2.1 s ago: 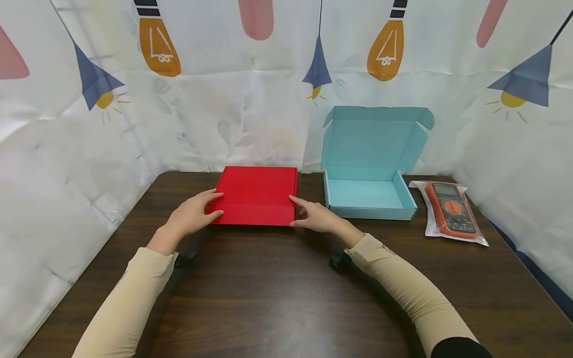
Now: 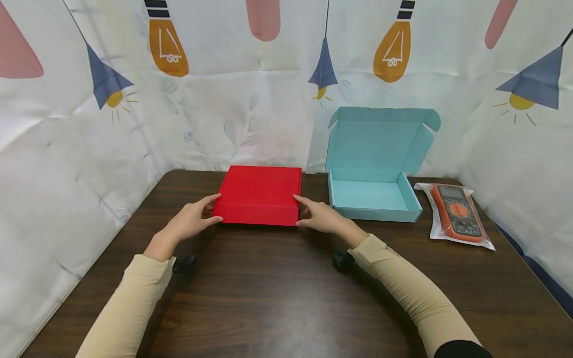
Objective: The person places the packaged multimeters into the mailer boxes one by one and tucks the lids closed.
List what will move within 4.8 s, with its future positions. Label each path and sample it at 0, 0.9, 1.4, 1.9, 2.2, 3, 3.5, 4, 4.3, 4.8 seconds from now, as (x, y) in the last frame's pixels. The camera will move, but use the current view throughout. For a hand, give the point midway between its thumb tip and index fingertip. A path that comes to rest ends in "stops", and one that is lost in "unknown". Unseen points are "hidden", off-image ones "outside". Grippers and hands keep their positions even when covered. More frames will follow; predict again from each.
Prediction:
left hand: (209, 209) (221, 201) (231, 196) (231, 199) stops
right hand: (286, 211) (274, 209) (272, 208) stops

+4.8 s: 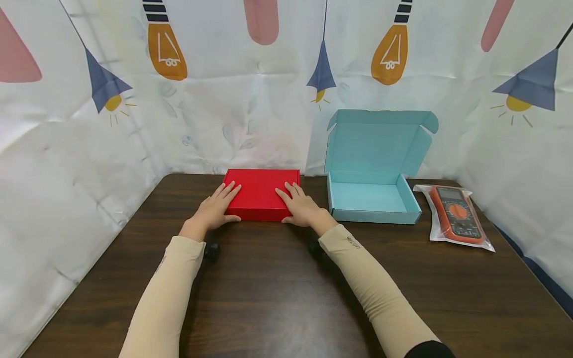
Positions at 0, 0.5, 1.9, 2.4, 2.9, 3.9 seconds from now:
left hand: (228, 204) (228, 204) (237, 195) (254, 184) (284, 183) (319, 190)

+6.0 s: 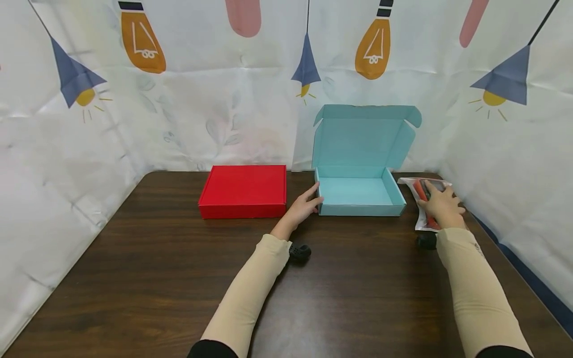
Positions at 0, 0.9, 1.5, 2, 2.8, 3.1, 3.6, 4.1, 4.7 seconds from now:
orange multimeter in plastic bag: (432, 203) (444, 201) (442, 194) (425, 190) (391, 183) (380, 180) (369, 179) (367, 180) (357, 183)
right hand: (420, 191) (431, 187) (425, 179) (409, 176) (370, 179) (359, 181) (351, 185) (347, 187) (337, 190)

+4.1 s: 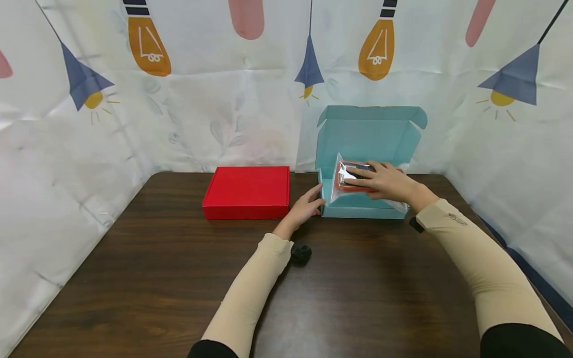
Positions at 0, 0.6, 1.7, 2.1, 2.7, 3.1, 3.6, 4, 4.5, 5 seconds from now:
orange multimeter in plastic bag: (370, 182) (360, 185) (356, 183) (356, 187) stops
left hand: (316, 191) (316, 191) (316, 191) (316, 191) (316, 191) (316, 191) (316, 189) (316, 189) (315, 186) (307, 170)
right hand: (350, 188) (341, 192) (337, 188) (337, 192) (337, 190) (337, 191) (337, 190) (345, 188) (368, 182) (403, 167)

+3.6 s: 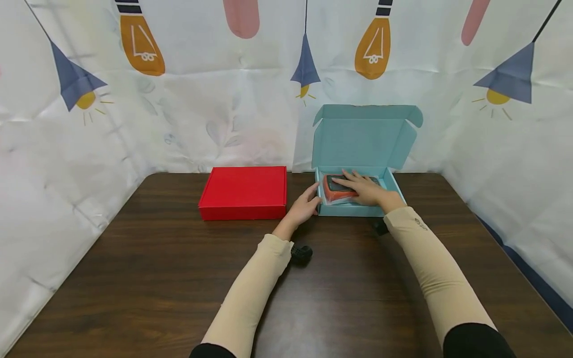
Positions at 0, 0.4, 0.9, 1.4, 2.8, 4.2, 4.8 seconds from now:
left hand: (313, 189) (313, 189) (312, 186) (304, 170) (309, 159) (310, 172) (311, 177)
right hand: (334, 190) (342, 188) (365, 181) (400, 166) (396, 158) (401, 173) (402, 179)

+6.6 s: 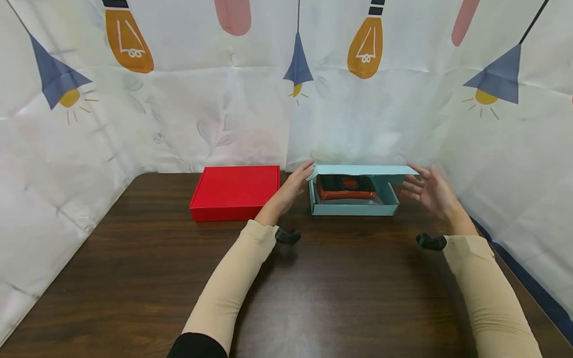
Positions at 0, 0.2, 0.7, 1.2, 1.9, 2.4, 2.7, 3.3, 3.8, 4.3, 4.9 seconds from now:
light blue mailer box: (356, 190) (357, 190) (357, 190) (355, 190) (350, 188) (346, 188) stops
left hand: (305, 165) (312, 162) (315, 176) (314, 185) (309, 188) (306, 190) (306, 192) (318, 192) (321, 195) unknown
right hand: (413, 163) (411, 156) (394, 175) (388, 184) (378, 187) (374, 190) (373, 193) (363, 195) (353, 196) (349, 198) (348, 200)

